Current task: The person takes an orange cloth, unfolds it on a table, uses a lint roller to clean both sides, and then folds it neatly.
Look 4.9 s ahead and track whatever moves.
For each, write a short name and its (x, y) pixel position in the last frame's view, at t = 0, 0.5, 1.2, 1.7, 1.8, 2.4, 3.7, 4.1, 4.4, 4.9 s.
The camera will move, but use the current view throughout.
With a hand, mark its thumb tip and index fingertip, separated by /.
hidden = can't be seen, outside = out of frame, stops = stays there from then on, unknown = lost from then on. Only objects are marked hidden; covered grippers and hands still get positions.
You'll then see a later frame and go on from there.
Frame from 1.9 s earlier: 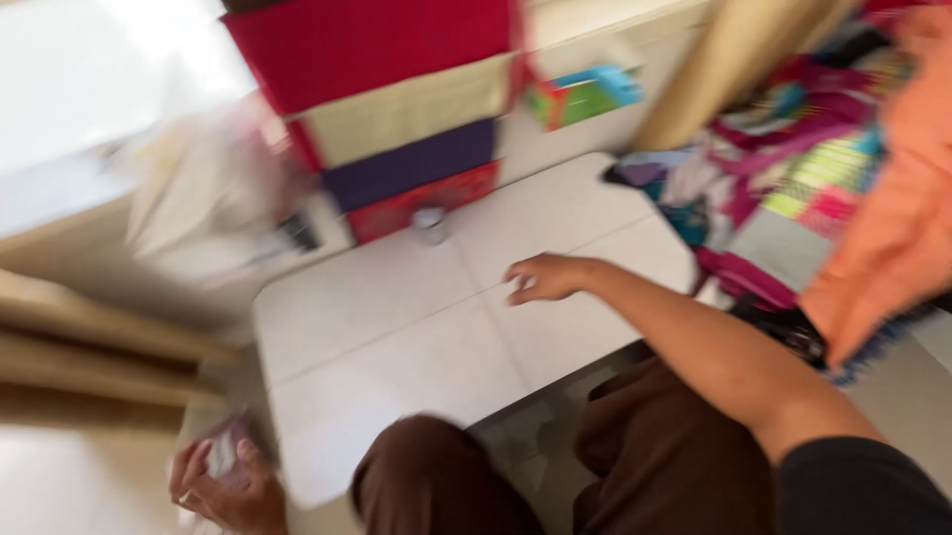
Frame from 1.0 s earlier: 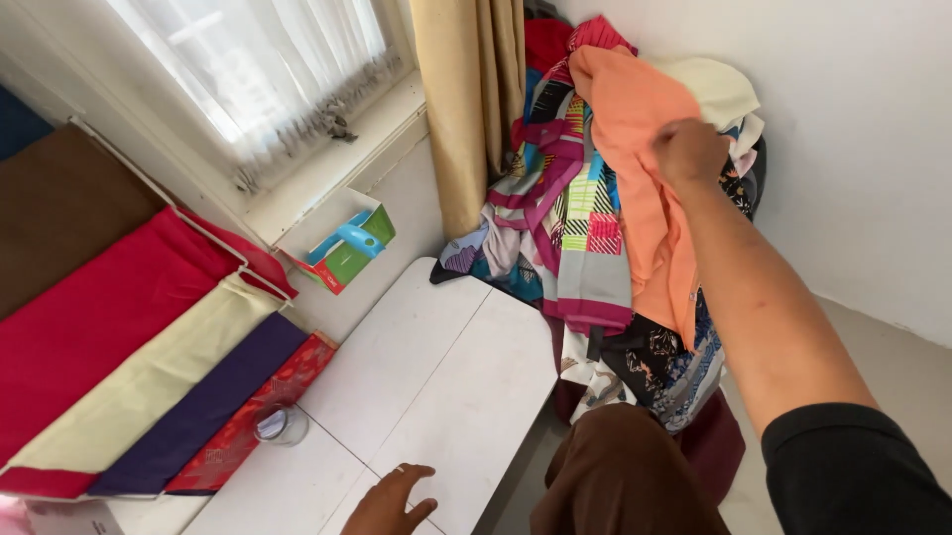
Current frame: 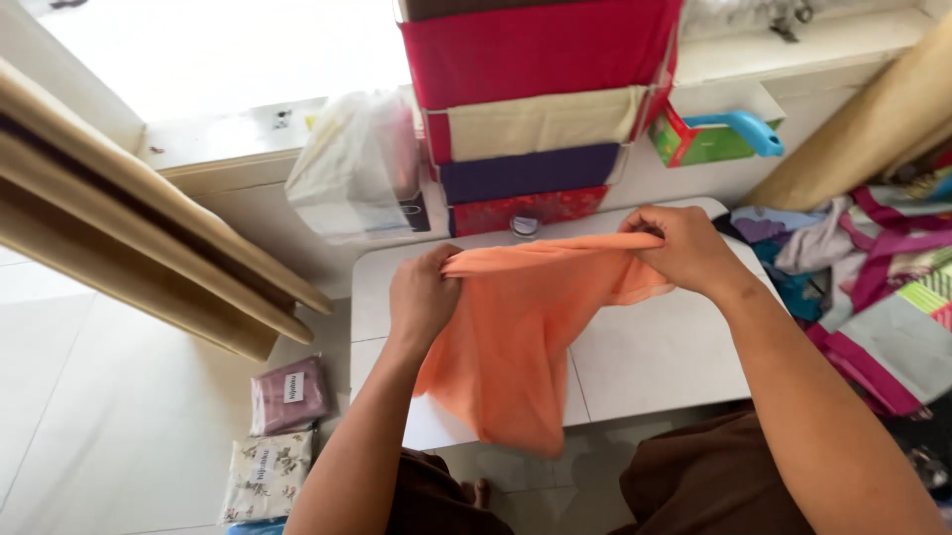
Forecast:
orange cloth: (513, 327) (502, 333) (504, 363) (518, 330) (519, 321) (562, 262) (548, 343) (505, 312) (482, 310) (471, 314)
left hand: (453, 267)/(467, 259) (434, 304)/(401, 248) (512, 258)/(529, 251) (461, 238)/(475, 234) (427, 231)/(434, 225) (347, 251)/(352, 213) (514, 293)/(526, 285) (400, 244)/(421, 231) (339, 238)/(357, 237) (299, 247)/(319, 244)
right hand: (628, 254)/(630, 239) (595, 241)/(591, 227) (573, 250)/(574, 251) (611, 258)/(612, 256) (627, 285)/(654, 258) (823, 171)/(824, 161) (591, 338)/(590, 327) (625, 295)/(621, 292) (639, 298)/(635, 302) (642, 332)/(621, 304)

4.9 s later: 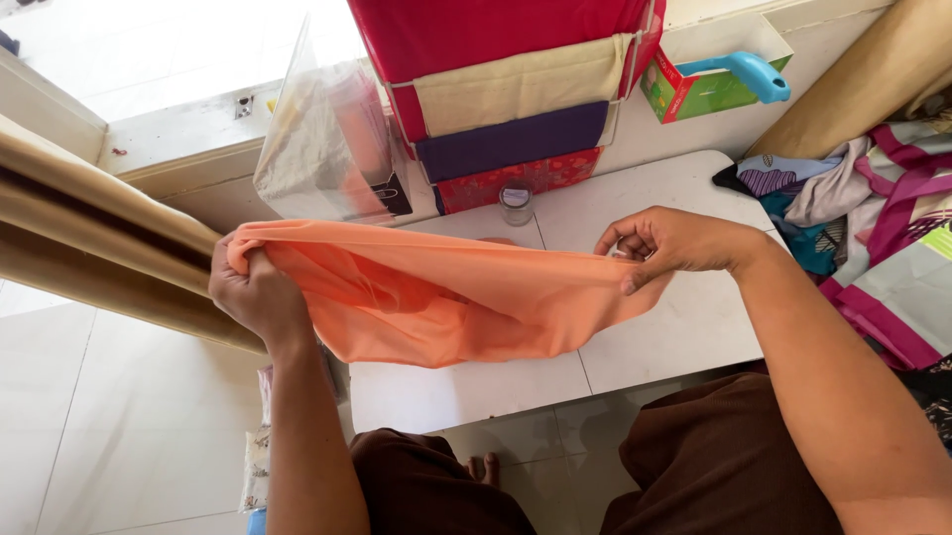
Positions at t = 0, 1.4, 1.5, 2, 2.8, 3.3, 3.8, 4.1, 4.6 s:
orange cloth: (454, 293) (468, 275) (505, 278) (535, 263) (469, 285) (463, 287) (517, 275) (523, 276) (544, 250)
left hand: (254, 247)/(274, 242) (312, 237)/(319, 233) (392, 284)/(370, 265) (445, 246)/(470, 252) (516, 273)/(501, 233) (514, 272)/(504, 227) (417, 282)/(403, 252) (421, 276)/(406, 249) (222, 287)/(232, 274)
right hand: (624, 292)/(601, 265) (701, 209)/(696, 220) (717, 204)/(705, 233) (668, 199)/(651, 203) (539, 303)/(534, 302) (536, 305)/(530, 301) (647, 203)/(647, 198) (645, 203)/(646, 196) (869, 134)/(870, 124)

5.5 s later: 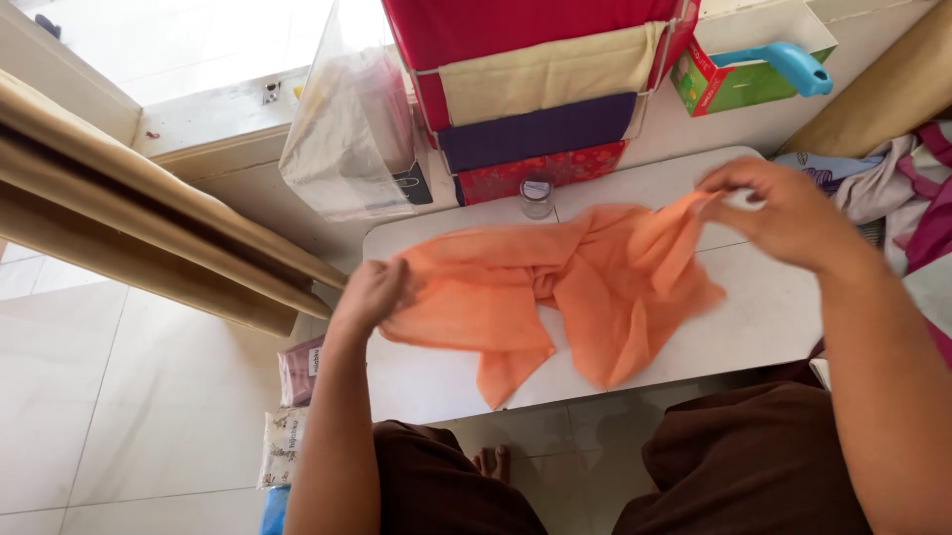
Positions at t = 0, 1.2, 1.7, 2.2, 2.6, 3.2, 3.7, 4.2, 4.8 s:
orange cloth: (558, 285) (574, 310) (579, 320) (579, 306) (579, 319) stops
left hand: (398, 266)/(406, 293) (543, 278)/(534, 265) (567, 297)/(550, 281) (544, 291)/(542, 259) (553, 289)/(554, 261) (537, 278)/(542, 248) (531, 274)/(537, 249) (525, 268)/(529, 245) (535, 286)/(529, 251)
right hand: (708, 210)/(702, 197) (569, 287)/(556, 258) (583, 284)/(553, 257) (595, 253)/(580, 224) (562, 281)/(550, 256) (541, 313)/(526, 261) (556, 286)/(542, 245) (552, 292)/(536, 261) (587, 301)/(548, 274)

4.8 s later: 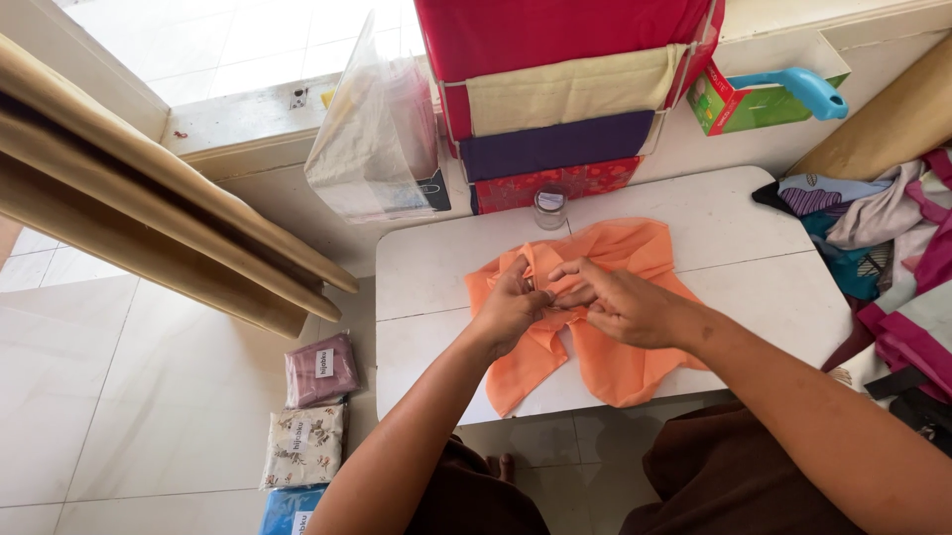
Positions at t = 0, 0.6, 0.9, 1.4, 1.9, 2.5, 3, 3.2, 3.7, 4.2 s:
orange cloth: (588, 327) (581, 322) (586, 317) (590, 316) (589, 314) (577, 323) (532, 351) (497, 346) (503, 307) (530, 287)
left hand: (548, 297)/(542, 262) (532, 332)/(549, 307) (531, 290)/(536, 263) (566, 275)/(552, 256) (555, 272)/(549, 256) (500, 311)/(503, 302) (397, 433)/(402, 426) (275, 385)/(282, 368) (227, 277)/(213, 263) (214, 193)/(197, 179)
right hand: (602, 314)/(564, 285) (576, 345)/(565, 301) (570, 304)/(605, 300) (577, 284)/(598, 287) (586, 288)/(590, 280) (562, 334)/(559, 294) (586, 347)/(578, 329) (617, 298)/(622, 283) (771, 241)/(782, 214) (933, 192)/(936, 171)

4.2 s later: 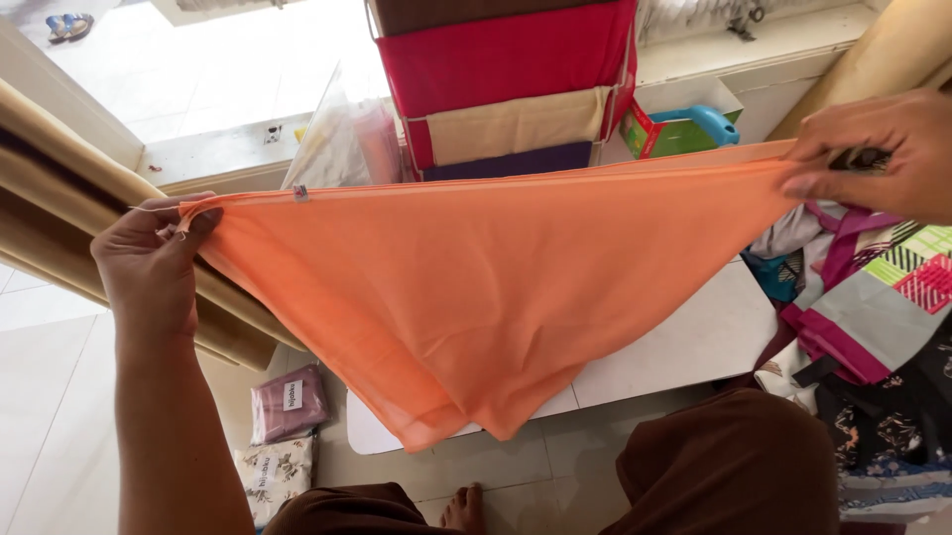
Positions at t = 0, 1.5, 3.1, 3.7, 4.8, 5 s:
orange cloth: (491, 282) (521, 244) (532, 319) (527, 343) (523, 356) (518, 350)
left hand: (209, 210)/(194, 197) (240, 147)/(234, 151) (245, 410)/(264, 398) (353, 428)/(351, 432) (353, 334)/(348, 337) (362, 320)/(359, 320)
right hand: (796, 194)/(796, 178) (860, 111)/(851, 96) (877, 322)/(873, 315) (746, 357)/(751, 358) (696, 287)/(696, 284) (658, 269)/(656, 264)

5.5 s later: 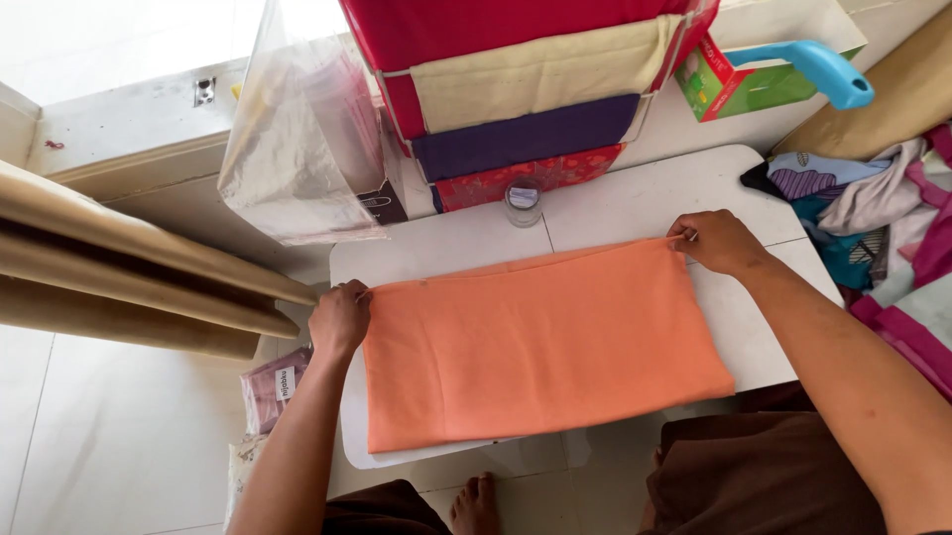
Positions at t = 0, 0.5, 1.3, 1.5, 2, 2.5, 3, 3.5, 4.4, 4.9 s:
blue lint roller: (806, 62) (806, 62) (806, 62) (769, 66) (715, 268) (641, 235) (699, 335) (694, 358) (460, 409) (752, 352)
left hand: (366, 301)/(366, 298) (369, 303)/(376, 295) (405, 339)/(412, 333) (411, 379)/(418, 367) (409, 388)/(415, 391) (433, 384)/(420, 382) (438, 411)/(444, 358) (419, 423)/(432, 359) (400, 395)/(409, 368) (410, 408)/(412, 363)
right hand: (680, 247)/(675, 241) (674, 236)/(668, 233) (769, 63)/(856, 37) (786, 81)/(853, 4) (768, 297)/(772, 253) (663, 253)/(663, 226) (729, 360)/(721, 328) (752, 371)/(714, 340) (495, 412)/(474, 392) (789, 359)/(779, 336)

